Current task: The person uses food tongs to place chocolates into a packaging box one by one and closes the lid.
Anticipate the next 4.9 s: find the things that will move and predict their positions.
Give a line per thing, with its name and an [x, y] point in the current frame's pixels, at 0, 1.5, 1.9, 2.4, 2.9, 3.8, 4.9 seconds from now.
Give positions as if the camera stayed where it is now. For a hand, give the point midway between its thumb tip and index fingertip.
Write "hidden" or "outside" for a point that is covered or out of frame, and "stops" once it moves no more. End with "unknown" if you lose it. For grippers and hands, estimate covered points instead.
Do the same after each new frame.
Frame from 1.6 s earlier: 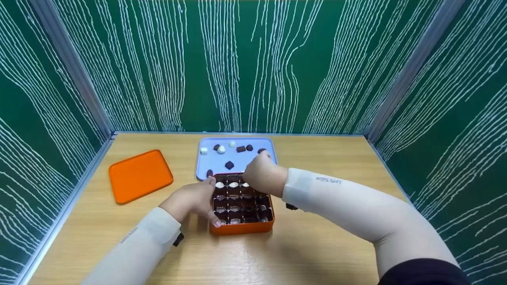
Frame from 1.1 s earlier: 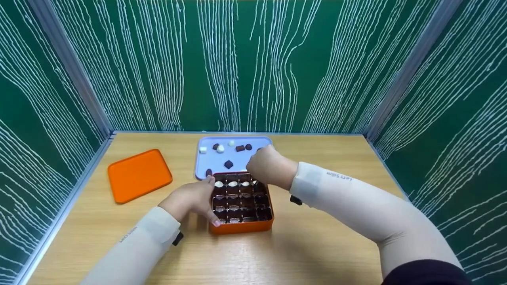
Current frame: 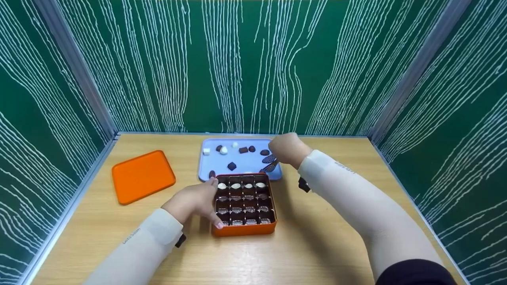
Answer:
metal food tongs: [270, 163] [277, 163] [276, 159] [281, 168] [276, 163] [276, 162] [262, 175]
dark chocolate piece: [263, 171] [272, 169] [275, 175] [276, 174] [272, 167] [272, 165] [255, 180]
right hand: [291, 152] [296, 155] [299, 152] [301, 158] [297, 155] [298, 160] [287, 169]

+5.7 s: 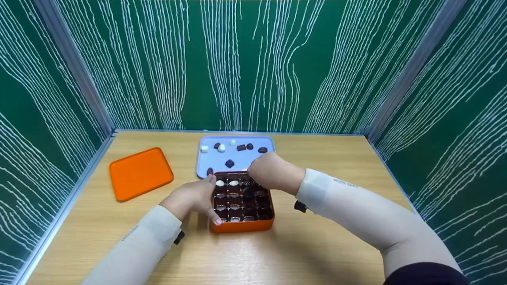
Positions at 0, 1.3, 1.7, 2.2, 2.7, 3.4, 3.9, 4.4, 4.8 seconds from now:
metal food tongs: [251, 188] [255, 160] [265, 150] [268, 145] [266, 147] [274, 160] [275, 158] [250, 173] [240, 183]
oval dark chocolate: [262, 150] [262, 150] [262, 150] [262, 150] [263, 149] [271, 162] [270, 159] [242, 176] [235, 188]
right hand: [271, 175] [281, 153] [288, 148] [291, 141] [290, 144] [296, 155] [298, 155] [278, 168] [267, 177]

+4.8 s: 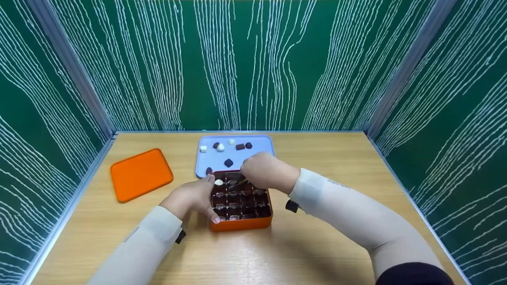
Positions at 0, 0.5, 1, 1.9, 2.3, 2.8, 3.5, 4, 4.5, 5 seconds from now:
metal food tongs: [238, 182] [234, 187] [233, 188] [231, 186] [233, 174] [247, 146] [233, 159] [234, 160] [233, 159] [227, 179]
square dark chocolate: [228, 163] [228, 163] [228, 163] [228, 163] [228, 163] [228, 163] [228, 163] [228, 163] [227, 162] [218, 184]
right hand: [264, 176] [256, 179] [254, 179] [250, 176] [252, 165] [272, 143] [246, 156] [249, 154] [251, 155] [247, 174]

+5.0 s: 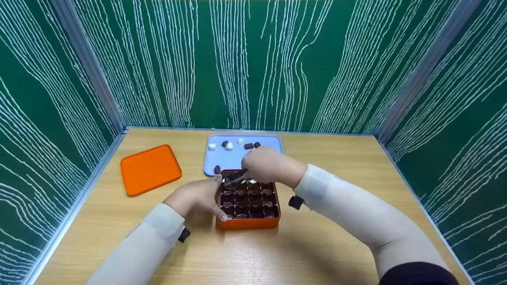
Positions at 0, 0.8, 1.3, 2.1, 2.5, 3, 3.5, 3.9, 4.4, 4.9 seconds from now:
metal food tongs: [236, 177] [227, 186] [231, 173] [238, 144] [236, 145] [252, 149] [251, 154] [260, 154] [262, 158] [277, 165]
round white chocolate: [229, 146] [229, 146] [229, 146] [229, 146] [229, 145] [243, 155] [245, 155] [255, 155] [271, 167] [272, 168]
right hand: [257, 174] [247, 179] [253, 166] [257, 148] [254, 149] [270, 148] [272, 153] [278, 151] [284, 151] [294, 158]

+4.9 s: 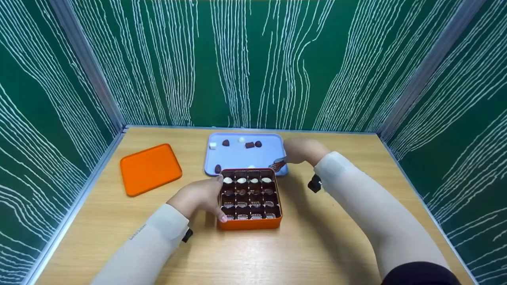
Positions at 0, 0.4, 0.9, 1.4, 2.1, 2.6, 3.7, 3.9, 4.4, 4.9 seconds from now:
metal food tongs: [279, 164] [280, 163] [281, 173] [274, 194] [272, 195] [273, 190] [255, 138] [250, 135] [248, 140] [252, 156]
round white chocolate: [274, 167] [274, 166] [272, 176] [267, 200] stops
small white chocolate: [242, 140] [242, 140] [242, 140] [242, 140] [242, 140] [242, 140] [242, 140] [242, 140] [241, 140] [246, 158]
right hand: [296, 157] [299, 157] [305, 169] [297, 186] [292, 184] [292, 178] [275, 141] [268, 139] [266, 141] [270, 152]

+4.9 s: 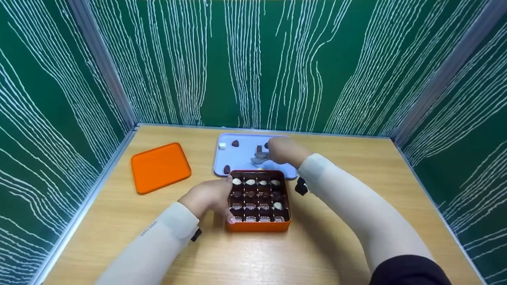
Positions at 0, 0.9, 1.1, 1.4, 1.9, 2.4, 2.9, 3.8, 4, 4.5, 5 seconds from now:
metal food tongs: [261, 158] [277, 161] [277, 179] [274, 193] [270, 196] [268, 201] [268, 199] [277, 182] [272, 166] [269, 163] [272, 161]
small white chocolate: [255, 160] [265, 164] [266, 182] [265, 201] [263, 204] [265, 207] stops
right hand: [280, 154] [297, 163] [298, 179] [299, 194] [294, 193] [290, 193] [292, 190] [294, 185] [292, 173] [291, 162] [295, 159]

